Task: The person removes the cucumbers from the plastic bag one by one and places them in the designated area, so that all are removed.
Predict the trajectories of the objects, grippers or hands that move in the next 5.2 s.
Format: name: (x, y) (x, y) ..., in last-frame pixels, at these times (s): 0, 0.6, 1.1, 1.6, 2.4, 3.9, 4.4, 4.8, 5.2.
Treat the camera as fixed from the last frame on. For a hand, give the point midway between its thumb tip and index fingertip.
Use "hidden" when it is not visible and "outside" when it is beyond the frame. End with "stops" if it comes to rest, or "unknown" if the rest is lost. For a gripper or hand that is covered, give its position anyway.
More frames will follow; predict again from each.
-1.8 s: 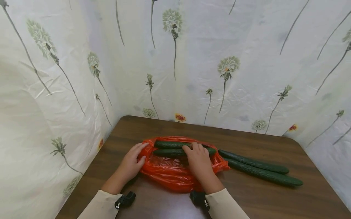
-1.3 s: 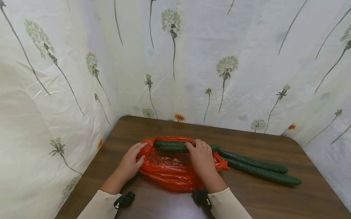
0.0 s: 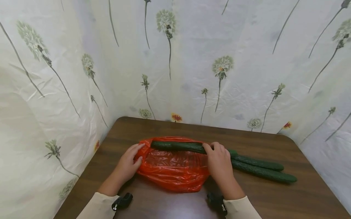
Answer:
slender dark green cucumber: (203, 149) (218, 152) (230, 156) (241, 161) (253, 171) (256, 177) stops
right hand: (212, 149) (223, 151) (234, 155) (244, 161) (256, 171) (258, 176) (252, 171) (239, 166) (220, 156)

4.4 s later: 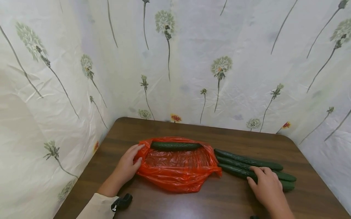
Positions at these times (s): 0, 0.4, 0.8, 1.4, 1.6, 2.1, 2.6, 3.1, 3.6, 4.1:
right hand: (251, 171) (239, 166) (219, 156) (196, 149) (191, 149) (184, 145) stops

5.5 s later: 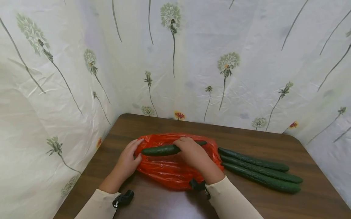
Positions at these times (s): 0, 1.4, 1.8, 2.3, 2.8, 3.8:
thick tapered green cucumber: (174, 149) (216, 153) (230, 158) (246, 170) (258, 181) (259, 188)
right hand: (182, 149) (221, 152) (232, 157) (248, 168) (258, 181) (259, 186)

